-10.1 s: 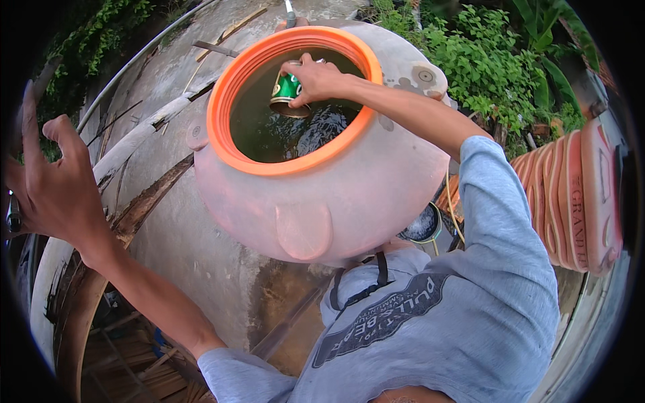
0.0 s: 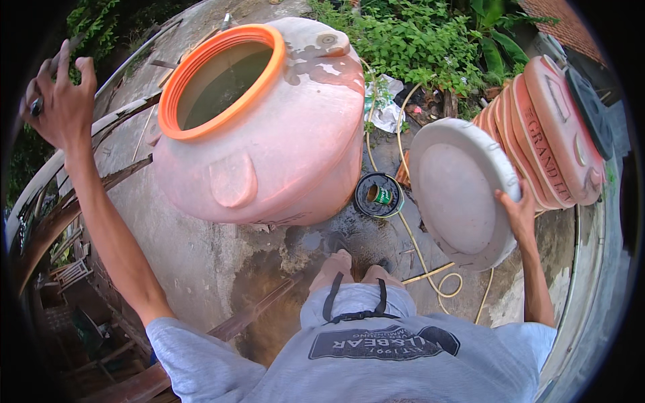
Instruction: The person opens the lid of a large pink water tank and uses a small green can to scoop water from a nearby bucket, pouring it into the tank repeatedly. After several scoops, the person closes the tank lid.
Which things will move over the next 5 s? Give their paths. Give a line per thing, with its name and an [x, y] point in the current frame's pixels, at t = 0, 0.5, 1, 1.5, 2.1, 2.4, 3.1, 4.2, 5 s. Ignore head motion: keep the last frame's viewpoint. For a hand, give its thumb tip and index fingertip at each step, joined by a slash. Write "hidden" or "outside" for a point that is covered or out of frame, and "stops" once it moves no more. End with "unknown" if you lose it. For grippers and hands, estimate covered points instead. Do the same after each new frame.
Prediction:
round grey tank lid: [464, 193] [394, 34] [222, 63] [205, 75] [212, 71] [212, 69] [201, 76] [213, 84] [212, 79]
right hand: [498, 192]/[509, 187] [500, 78]/[497, 70] [270, 44]/[284, 49] [243, 58]/[262, 73] [294, 18]/[302, 42] [252, 16]/[266, 19] [250, 20]/[255, 15] [269, 42]/[281, 33] [267, 26]/[272, 23]

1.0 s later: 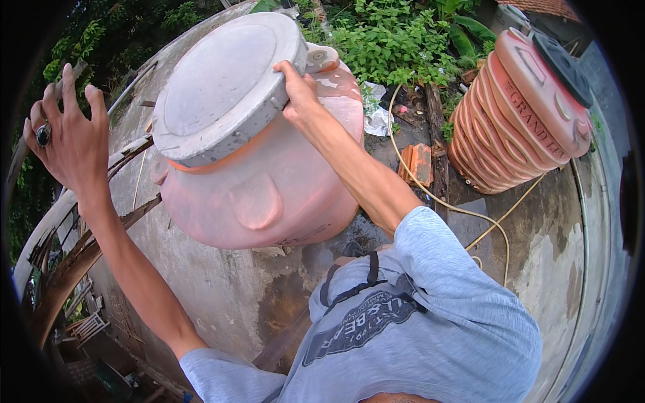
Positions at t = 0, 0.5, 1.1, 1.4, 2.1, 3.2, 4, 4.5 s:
round grey tank lid: [228, 87] [212, 99] [218, 95] [217, 94] [204, 103] [217, 111] [216, 105] [218, 102]
left hand: [82, 91]/[66, 71] [80, 92]/[70, 68] [77, 92]/[76, 58] [145, 167]/[134, 181] [154, 162]/[150, 165] [162, 168]/[166, 166] [179, 164]/[168, 173] [190, 164]/[180, 181]
right hand: [276, 62]/[286, 66] [252, 77]/[268, 92] [290, 37]/[298, 59] [246, 39]/[257, 42] [245, 43]/[246, 38] [267, 63]/[275, 54] [261, 48]/[263, 45] [258, 40]/[261, 40]

